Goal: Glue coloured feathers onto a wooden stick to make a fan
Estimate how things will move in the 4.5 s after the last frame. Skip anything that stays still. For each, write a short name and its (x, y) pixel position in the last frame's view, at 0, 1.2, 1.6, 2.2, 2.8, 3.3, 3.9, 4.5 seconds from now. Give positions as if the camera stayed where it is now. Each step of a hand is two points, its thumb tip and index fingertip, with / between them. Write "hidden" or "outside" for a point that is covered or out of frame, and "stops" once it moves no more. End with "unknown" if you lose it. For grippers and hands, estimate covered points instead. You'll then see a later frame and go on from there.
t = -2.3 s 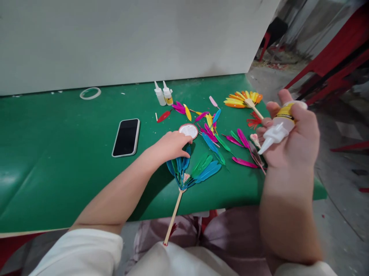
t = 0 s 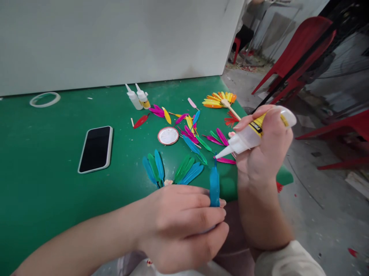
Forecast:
white glue bottle with yellow label: (254, 133) (267, 130) (260, 134) (262, 132) (273, 136) (269, 136) (271, 139) (279, 142)
left hand: (214, 238)/(229, 232) (215, 229)/(225, 223) (215, 234)/(226, 228) (218, 237)/(227, 232) (216, 233)/(227, 230) (218, 241)/(228, 232) stops
right hand: (274, 107)/(257, 116) (299, 103)/(272, 111) (281, 108)/(264, 115) (279, 109)/(270, 114) (299, 112)/(281, 118) (291, 114)/(277, 117) (287, 117)/(281, 118) (298, 119)/(292, 123)

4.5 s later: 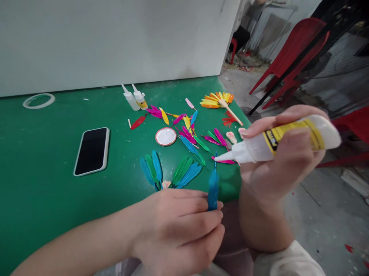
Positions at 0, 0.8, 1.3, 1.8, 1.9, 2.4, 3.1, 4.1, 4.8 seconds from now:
white glue bottle with yellow label: (274, 143) (276, 135) (265, 129) (254, 120) (250, 124) (188, 175) (182, 197) (177, 206) (175, 197)
blue feather: (213, 190) (212, 189) (212, 190) (164, 169) (151, 164) (156, 162) (156, 169) (156, 170) (156, 167)
right hand: (293, 120)/(287, 123) (301, 112)/(278, 114) (284, 106)/(268, 109) (270, 98)/(255, 109) (263, 103)/(250, 113) (183, 160)/(179, 146) (174, 182)/(168, 178) (166, 192)/(161, 189) (181, 196)/(173, 178)

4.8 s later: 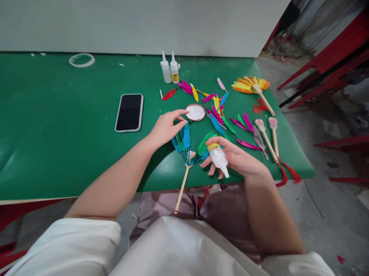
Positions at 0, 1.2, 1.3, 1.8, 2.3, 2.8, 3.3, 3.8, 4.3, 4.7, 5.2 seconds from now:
white glue bottle with yellow label: (217, 156) (247, 145) stops
left hand: (186, 122)/(189, 112) (188, 126)/(190, 112) (188, 126)/(190, 112) (186, 124)/(188, 112) (186, 125)/(189, 113) (184, 122)/(187, 110) (185, 124)/(187, 111) (186, 125)/(189, 111) (186, 125)/(189, 112) (181, 116)/(182, 104) (184, 124)/(186, 110)
right hand: (224, 155)/(207, 145) (236, 150)/(243, 140) (240, 152)/(249, 135) (202, 162)/(202, 152) (185, 163)/(187, 148) (185, 162)/(187, 151) (186, 162)/(188, 151) (185, 162)/(188, 150) (186, 162)/(188, 154) stops

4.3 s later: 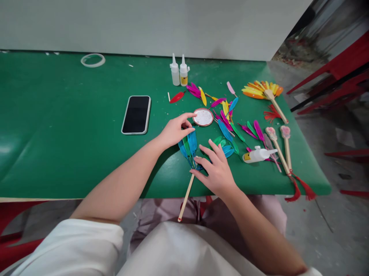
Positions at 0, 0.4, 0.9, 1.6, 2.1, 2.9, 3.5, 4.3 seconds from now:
left hand: (194, 130)/(197, 116) (189, 121)/(191, 108) (191, 129)/(194, 115) (195, 135)/(197, 116) (195, 135)/(197, 118) (195, 135)/(197, 119) (194, 127)/(194, 115) (193, 131)/(195, 118)

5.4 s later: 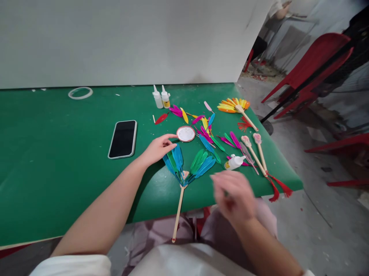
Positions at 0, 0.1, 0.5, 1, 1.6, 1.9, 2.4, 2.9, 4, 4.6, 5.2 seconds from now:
blue feather: (178, 156) (178, 156) (178, 156) (178, 156) (178, 156) (178, 156) (178, 156) hidden (201, 143) (193, 148) (198, 145)
green feather: (219, 144) (219, 144) (219, 144) (221, 148) (228, 149) (263, 104) (160, 138) (173, 150) (176, 231) (179, 244) (179, 247)
left hand: (178, 146)/(179, 138) (176, 143)/(178, 137) (175, 142)/(177, 136) (174, 142)/(177, 137) (173, 142)/(177, 136) (171, 137)/(173, 132) (164, 137)/(168, 142) (176, 156)/(176, 162) (180, 213)/(189, 210) (184, 238)/(194, 232) (184, 241)/(196, 237)
right hand: (214, 185)/(209, 181) (275, 167)/(272, 158) (233, 150)/(233, 150) (229, 151)/(229, 152) (232, 149)/(232, 151) (256, 134)/(255, 135) (180, 151)/(180, 145) (179, 155)/(177, 143) (200, 134)/(204, 139) (191, 140)/(192, 140) (200, 135)/(199, 132)

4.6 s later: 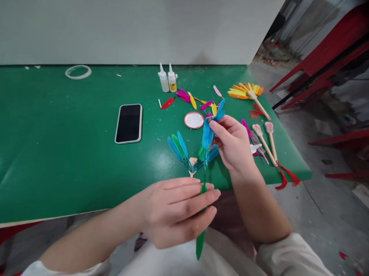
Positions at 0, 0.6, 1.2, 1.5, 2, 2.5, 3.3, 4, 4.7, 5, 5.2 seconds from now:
blue feather: (208, 133) (214, 130) (211, 133) (217, 133) (212, 137) (210, 137) (209, 136) (201, 134) (195, 144) stops
green feather: (201, 226) (202, 229) (202, 226) (201, 225) (201, 226) (202, 226) (201, 225) (192, 226) (183, 139) stops
left hand: (204, 220)/(213, 215) (205, 224)/(216, 220) (204, 218)/(214, 215) (204, 219)/(214, 216) (204, 219)/(214, 216) (204, 222)/(215, 219) (204, 217)/(214, 214) (200, 215)/(206, 215) (188, 140)/(185, 119) (188, 143)/(187, 123) (188, 144)/(187, 124)
right hand: (209, 123)/(209, 123) (220, 118)/(218, 114) (217, 122)/(216, 118) (221, 122)/(218, 118) (217, 125)/(216, 120) (214, 124)/(213, 119) (212, 125)/(211, 120) (208, 134)/(197, 132) (213, 158)/(202, 153) (207, 169)/(196, 165) (206, 170)/(196, 167)

